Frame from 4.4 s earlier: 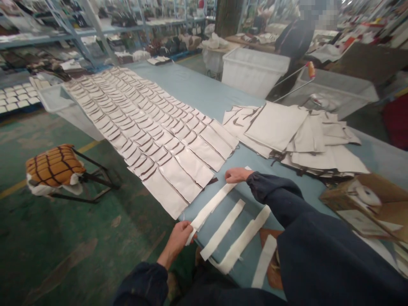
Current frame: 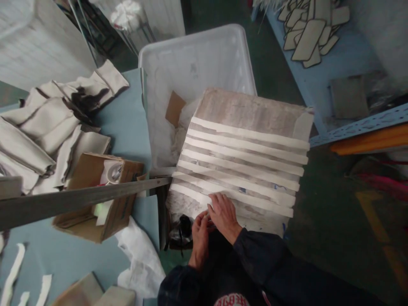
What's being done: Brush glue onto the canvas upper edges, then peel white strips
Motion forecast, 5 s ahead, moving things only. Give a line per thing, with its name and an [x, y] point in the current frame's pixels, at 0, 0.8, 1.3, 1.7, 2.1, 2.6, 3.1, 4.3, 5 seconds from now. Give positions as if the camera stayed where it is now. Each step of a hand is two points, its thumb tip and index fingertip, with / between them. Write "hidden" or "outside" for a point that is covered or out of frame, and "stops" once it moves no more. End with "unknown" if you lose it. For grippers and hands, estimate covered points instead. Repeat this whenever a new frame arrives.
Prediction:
left hand: [208, 214]/[210, 213] [204, 212]/[208, 212] [204, 212]/[208, 214] [205, 212]/[210, 214] [193, 210]/[193, 209] [174, 196]/[174, 193] [178, 197]/[179, 197] [206, 214]/[209, 215] [208, 221]/[211, 224]

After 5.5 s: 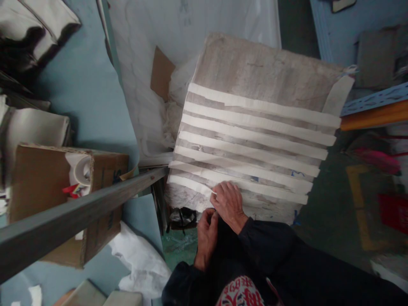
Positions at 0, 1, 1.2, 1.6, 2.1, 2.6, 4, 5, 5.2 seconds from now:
left hand: [216, 213]/[219, 214] [204, 189]/[208, 182] [206, 189]/[212, 184] [205, 193]/[211, 184] [204, 197]/[210, 185] [205, 197]/[210, 187] [208, 197]/[212, 192] unknown
right hand: [217, 192]/[216, 195] [214, 192]/[214, 196] [214, 193]/[214, 196] [214, 193]/[214, 196] [214, 194]/[213, 195] [214, 194]/[213, 195] [214, 194]/[214, 196] [212, 198]/[211, 199] [209, 203]/[208, 202]

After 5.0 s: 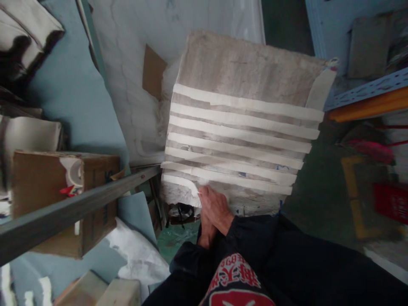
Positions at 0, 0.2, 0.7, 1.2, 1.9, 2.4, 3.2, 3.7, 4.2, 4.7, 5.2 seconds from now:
right hand: [202, 194]/[202, 194] [199, 198]/[198, 198] [200, 199]/[200, 197] [197, 205]/[200, 196] [207, 189]/[206, 185] [201, 188]/[198, 184] [199, 187]/[197, 184] [197, 186]/[196, 186] [199, 186]/[198, 187] [197, 187]/[197, 190] [198, 190]/[198, 188]

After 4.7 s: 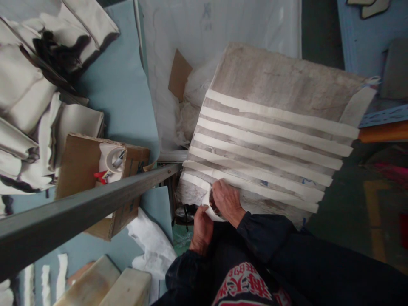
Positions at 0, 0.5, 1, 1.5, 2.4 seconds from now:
white fabric strip: [208, 191] [207, 192] [208, 192] [208, 196] [198, 204]
left hand: [208, 205]/[211, 196] [209, 205]/[211, 197] [209, 206]/[210, 198] [210, 207]/[214, 204] [198, 214]/[204, 211]
right hand: [216, 188]/[216, 191] [217, 191]/[217, 190] [215, 191]/[215, 195] [217, 200]/[216, 204] [219, 204]/[215, 193]

